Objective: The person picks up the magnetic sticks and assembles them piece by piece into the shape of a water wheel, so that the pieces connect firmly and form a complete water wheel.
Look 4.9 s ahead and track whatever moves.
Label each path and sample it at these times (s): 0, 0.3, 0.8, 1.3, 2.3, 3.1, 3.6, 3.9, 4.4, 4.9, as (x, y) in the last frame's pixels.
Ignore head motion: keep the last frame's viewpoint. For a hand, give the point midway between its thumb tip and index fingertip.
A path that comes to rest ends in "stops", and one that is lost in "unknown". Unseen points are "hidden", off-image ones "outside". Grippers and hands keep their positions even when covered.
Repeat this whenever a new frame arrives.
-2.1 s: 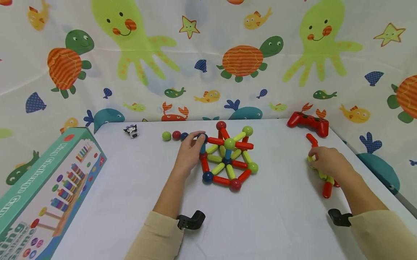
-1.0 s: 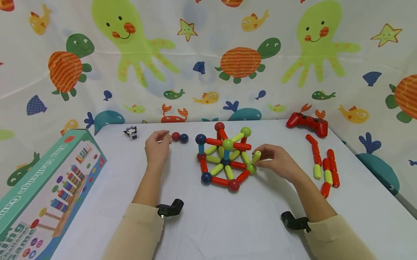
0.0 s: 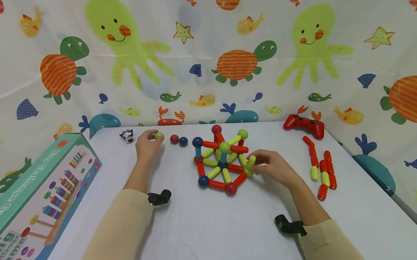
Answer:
magnetic stick-and-ball wheel: (222, 160) (222, 160) (222, 160) (222, 160) (224, 161) (224, 161) (224, 160) (228, 156) (230, 153) (230, 151)
green magnetic ball: (159, 136) (182, 114) (256, 145) (255, 151) (254, 157) (252, 157) (252, 159) (248, 161) (233, 164) (225, 158)
green magnetic stick: (251, 162) (251, 163) (251, 162) (250, 163) (250, 167) (249, 166) (249, 169) (246, 171) (232, 173) (225, 169)
left hand: (156, 133) (179, 112) (255, 146) (255, 154) (254, 159) (196, 167) (201, 166) (207, 160) (213, 161) (206, 150)
right hand: (245, 164) (245, 164) (246, 163) (246, 163) (246, 166) (249, 141) (247, 140) (252, 147) (253, 161) (251, 162)

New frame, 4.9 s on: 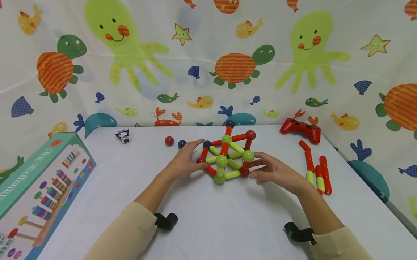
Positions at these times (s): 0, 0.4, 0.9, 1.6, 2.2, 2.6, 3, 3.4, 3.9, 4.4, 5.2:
green magnetic ball: (222, 161) (221, 161) (222, 161) (213, 153) (200, 147) (197, 142) stops
green magnetic stick: (221, 171) (221, 171) (220, 171) (212, 164) (201, 157) (198, 152) stops
green magnetic stick: (310, 177) (310, 177) (310, 177) (310, 177) (310, 177) (310, 177) (310, 177) (310, 177) (303, 174) (274, 167) (202, 140)
left hand: (202, 153) (204, 160) (203, 160) (200, 143) (196, 136) (196, 132) (191, 132) (183, 142) (186, 145) (192, 143) (193, 145)
right hand: (247, 165) (243, 157) (245, 153) (252, 138) (249, 161) (242, 168) (249, 169) (286, 167) (297, 179) (270, 166) (199, 139)

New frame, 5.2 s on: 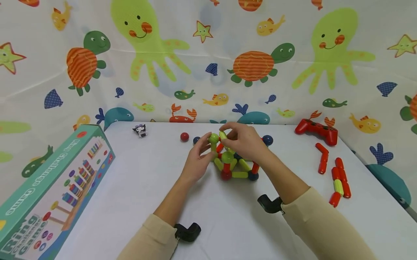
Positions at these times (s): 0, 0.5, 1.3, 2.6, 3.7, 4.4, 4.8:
green magnetic stick: (223, 137) (218, 144) (221, 147) (221, 147) (222, 148) (223, 148) hidden
red magnetic stick: (335, 199) (335, 199) (335, 199) (334, 197) (252, 155) (247, 158) (248, 158)
left hand: (210, 142) (209, 142) (210, 142) (210, 142) (215, 144) (221, 150) (231, 159)
right hand: (217, 137) (212, 143) (231, 140) (329, 197) (247, 158) (240, 161) (253, 160)

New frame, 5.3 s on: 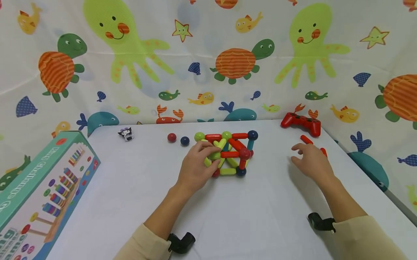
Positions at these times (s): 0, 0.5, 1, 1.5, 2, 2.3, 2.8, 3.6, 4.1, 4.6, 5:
red magnetic stick: (302, 156) (299, 157) (288, 169) (287, 173) (282, 178) (264, 156) (250, 147) stops
red magnetic stick: (306, 140) (309, 145) (296, 154) (293, 155) stops
left hand: (217, 156) (217, 156) (217, 156) (216, 156) (214, 157) (214, 157) (215, 157) (214, 157) (214, 157) (207, 150) (182, 134)
right hand: (287, 156) (293, 165) (278, 178) (278, 176) (271, 175) (260, 150) (250, 137) (251, 134) (250, 139) (251, 136) (254, 132)

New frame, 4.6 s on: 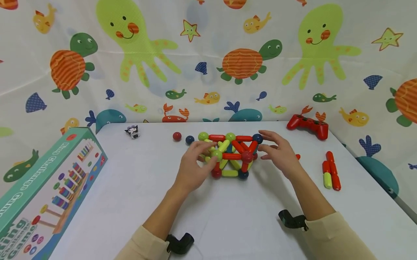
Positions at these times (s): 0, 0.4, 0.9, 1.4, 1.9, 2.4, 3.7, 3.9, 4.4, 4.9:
red magnetic stick: (232, 156) (232, 156) (232, 157) (231, 158) (233, 158) (233, 159) (234, 162) (234, 163) (234, 165) (233, 167)
left hand: (212, 149) (187, 133) (202, 130) (206, 130) (207, 129) (208, 130) (211, 130) stops
right hand: (257, 137) (259, 133) (246, 128) stops

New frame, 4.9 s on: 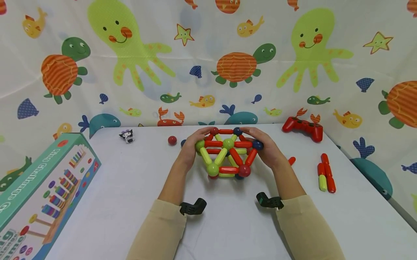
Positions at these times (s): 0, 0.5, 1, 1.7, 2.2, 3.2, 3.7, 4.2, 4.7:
magnetic stick-and-ball wheel: (228, 152) (228, 152) (229, 152) (229, 157) (230, 160) (230, 166) (230, 168) (230, 170) (231, 174)
green magnetic ball: (199, 145) (199, 146) (199, 150) (199, 156) (199, 163) (199, 175) hidden hidden hidden
green magnetic stick: (206, 157) (206, 160) (206, 163) (206, 169) (206, 175) (206, 187) (205, 190) (206, 193) (205, 199)
red magnetic stick: (229, 170) (229, 174) (229, 177) (230, 183) (230, 189) (229, 200) (229, 202) (230, 204) (230, 208)
red magnetic stick: (251, 157) (252, 160) (252, 163) (253, 169) (254, 175) (254, 189) (255, 191) (255, 193) (255, 198)
left hand: (205, 131) (205, 130) (206, 131) (207, 136) (205, 139) (205, 151) (205, 154) (205, 158) (204, 163)
right hand: (242, 130) (243, 131) (243, 132) (244, 134) (245, 140) (247, 150) (250, 149) (251, 151) (250, 156)

